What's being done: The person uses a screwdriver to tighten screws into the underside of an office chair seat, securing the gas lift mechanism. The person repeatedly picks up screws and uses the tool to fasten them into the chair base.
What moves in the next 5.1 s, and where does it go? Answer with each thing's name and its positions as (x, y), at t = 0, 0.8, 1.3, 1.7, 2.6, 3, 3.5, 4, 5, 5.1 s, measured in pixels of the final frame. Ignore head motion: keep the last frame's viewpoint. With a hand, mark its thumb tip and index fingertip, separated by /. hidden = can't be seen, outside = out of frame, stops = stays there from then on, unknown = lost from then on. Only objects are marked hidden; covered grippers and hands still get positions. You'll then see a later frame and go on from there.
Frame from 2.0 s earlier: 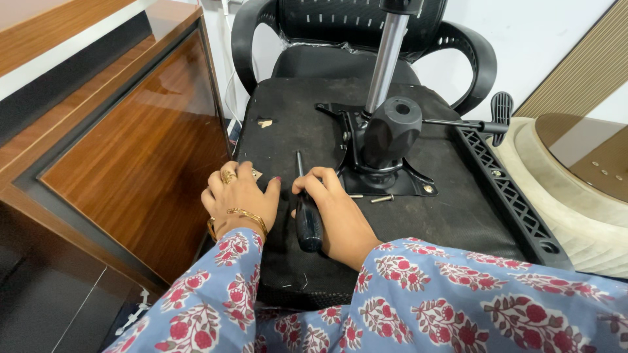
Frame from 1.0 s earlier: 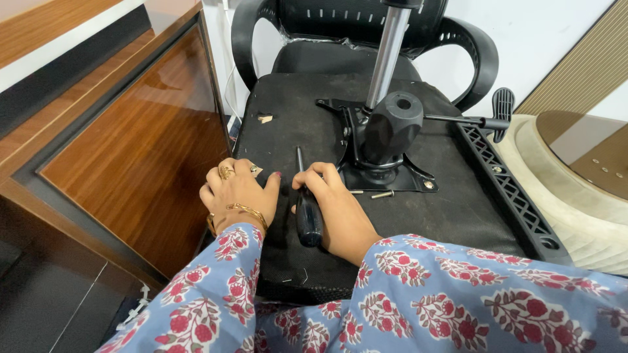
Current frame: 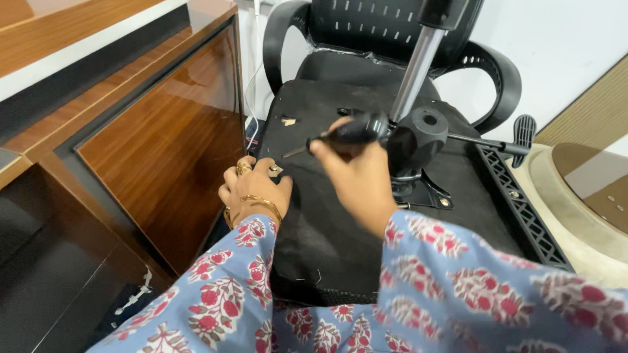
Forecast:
black-handled screwdriver: (332, 138) (295, 102) (296, 97) (290, 98) (289, 100) (288, 105) (283, 98) (286, 100) (359, 179) (354, 191)
left hand: (288, 181)/(273, 167) (294, 173)/(269, 153) (297, 122)/(285, 109) (301, 122)/(280, 106) (298, 128)/(281, 101) (295, 132)/(272, 113) (295, 122)/(273, 113) (297, 121)/(275, 109) (274, 183)/(260, 169) (279, 185)/(263, 170)
right hand: (314, 146)/(327, 139) (285, 111)/(301, 102) (292, 69)/(302, 26) (275, 87)/(303, 46) (276, 78)/(306, 54) (274, 83)/(302, 68) (275, 92)/(303, 80) (274, 102)/(285, 82) (354, 137)/(354, 153) (348, 158)/(347, 172)

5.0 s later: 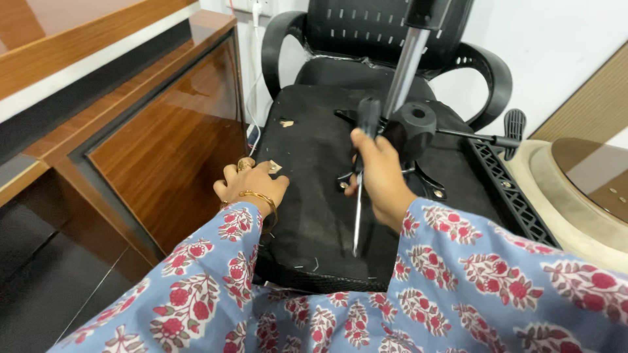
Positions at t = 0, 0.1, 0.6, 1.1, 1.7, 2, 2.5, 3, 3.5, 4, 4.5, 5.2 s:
black-handled screwdriver: (362, 172) (358, 184) (390, 198) (388, 209) (385, 173) (389, 141) (353, 195) (371, 193) (365, 195) (358, 202) stops
silver screw: (372, 195) (372, 195) (372, 195) (365, 195) (327, 169) (310, 148) (316, 159) (322, 168) (327, 176) (320, 174) (264, 168) (275, 173)
left hand: (283, 179)/(270, 167) (288, 182)/(273, 168) (343, 198)/(339, 186) (355, 197)/(354, 191) (322, 160)/(319, 155) (318, 147)/(308, 147) (296, 165)/(298, 161) (299, 172)/(308, 171) (321, 176)/(329, 171) (317, 175)/(318, 171) (259, 160)/(261, 159) (266, 170)/(273, 168)
right hand: (356, 132)/(357, 148) (352, 153)/(351, 166) (383, 168)/(377, 178) (380, 185)/(375, 194) (378, 144)/(375, 151) (387, 123)/(394, 128) (341, 221)/(350, 192) (355, 200)/(374, 182) (356, 209)/(364, 188) (360, 228)/(350, 198) stops

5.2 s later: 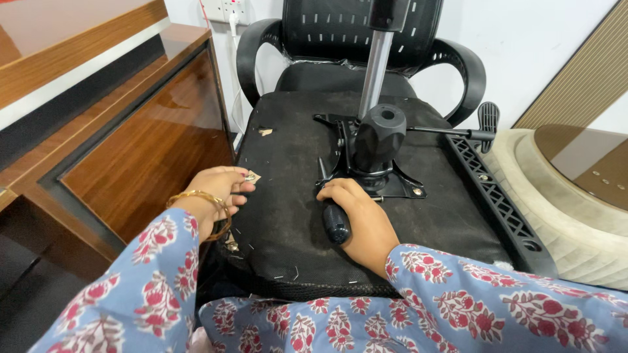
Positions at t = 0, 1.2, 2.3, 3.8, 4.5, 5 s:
black-handled screwdriver: (330, 201) (307, 188) (306, 190) (304, 189) (304, 189) (308, 184)
left hand: (240, 176)/(247, 174) (266, 137)/(270, 134) (262, 138)/(263, 139) (263, 140)/(261, 140) (264, 142)/(260, 141) (256, 148)/(249, 144)
right hand: (332, 224)/(321, 197) (315, 215)/(297, 189) (304, 213)/(295, 190) (303, 213)/(293, 188) (306, 215)/(293, 188) (313, 209)/(298, 181)

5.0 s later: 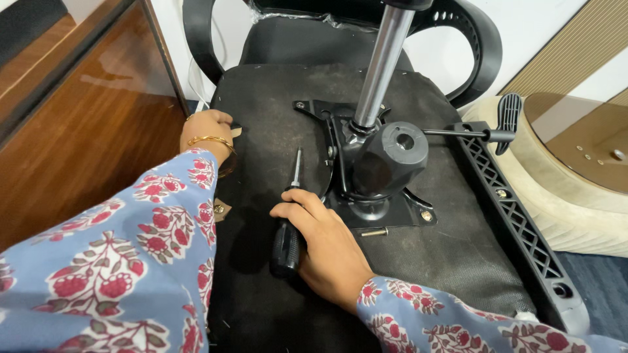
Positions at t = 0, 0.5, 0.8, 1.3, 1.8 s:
black-handled screwdriver: (291, 214) (290, 174) (256, 72) (218, 35) (229, 36)
left hand: (215, 134)/(206, 126) (224, 141)/(210, 129) (232, 146)/(212, 132) (237, 147)/(223, 134) (241, 144)/(231, 132)
right hand: (299, 247)/(277, 213) (265, 180)/(278, 153) (239, 63)/(267, 38) (202, 20)/outside (215, 24)/outside

